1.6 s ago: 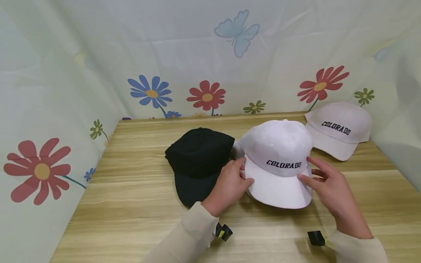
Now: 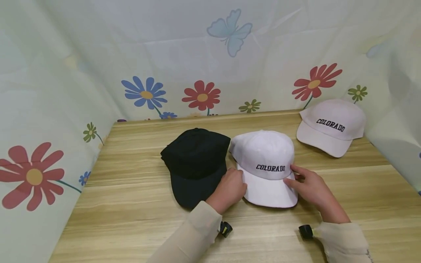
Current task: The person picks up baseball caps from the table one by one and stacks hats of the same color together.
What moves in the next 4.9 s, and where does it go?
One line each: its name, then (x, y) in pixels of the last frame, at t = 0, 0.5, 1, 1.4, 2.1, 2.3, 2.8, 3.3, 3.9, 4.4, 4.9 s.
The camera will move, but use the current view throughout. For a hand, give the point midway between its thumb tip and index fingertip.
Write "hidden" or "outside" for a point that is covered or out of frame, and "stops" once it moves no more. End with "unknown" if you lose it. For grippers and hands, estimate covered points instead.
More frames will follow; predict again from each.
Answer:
white COLORADO baseball cap: (266, 165) (267, 166) (266, 164) (272, 154) stops
left hand: (244, 182) (244, 183) (243, 182) (248, 178) (285, 178) (294, 176) (311, 170) (319, 160) (320, 143) (317, 131) (316, 131)
right hand: (287, 171) (287, 172) (288, 169) (297, 168) (322, 163) (328, 161) (334, 156) (335, 151) (342, 147) (344, 144) (344, 143)

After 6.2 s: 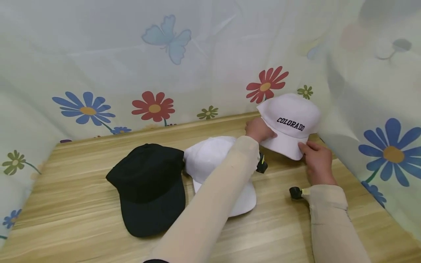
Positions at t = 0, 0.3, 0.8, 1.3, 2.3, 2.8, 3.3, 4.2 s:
pinkish-white COLORADO baseball cap: (289, 125) (292, 121) (294, 119) (294, 118) (289, 129) (280, 133) (271, 139) (250, 151)
left hand: (273, 131) (272, 129) (268, 127) (265, 126) (256, 136) (248, 143) (240, 152) (223, 166)
right hand: (303, 140) (305, 137) (307, 136) (309, 136) (309, 146) (303, 151) (297, 156) (279, 163)

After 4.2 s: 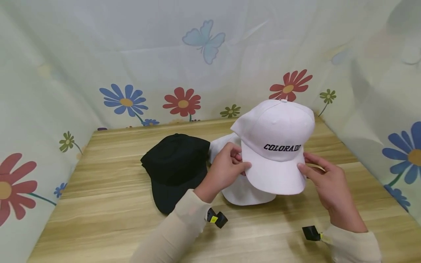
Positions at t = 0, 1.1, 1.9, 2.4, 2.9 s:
pinkish-white COLORADO baseball cap: (276, 145) (264, 153) (249, 163) (245, 167) (244, 167)
left hand: (248, 158) (236, 169) (228, 179) (226, 183) (225, 183)
right hand: (302, 159) (292, 163) (275, 172) (269, 174) (268, 175)

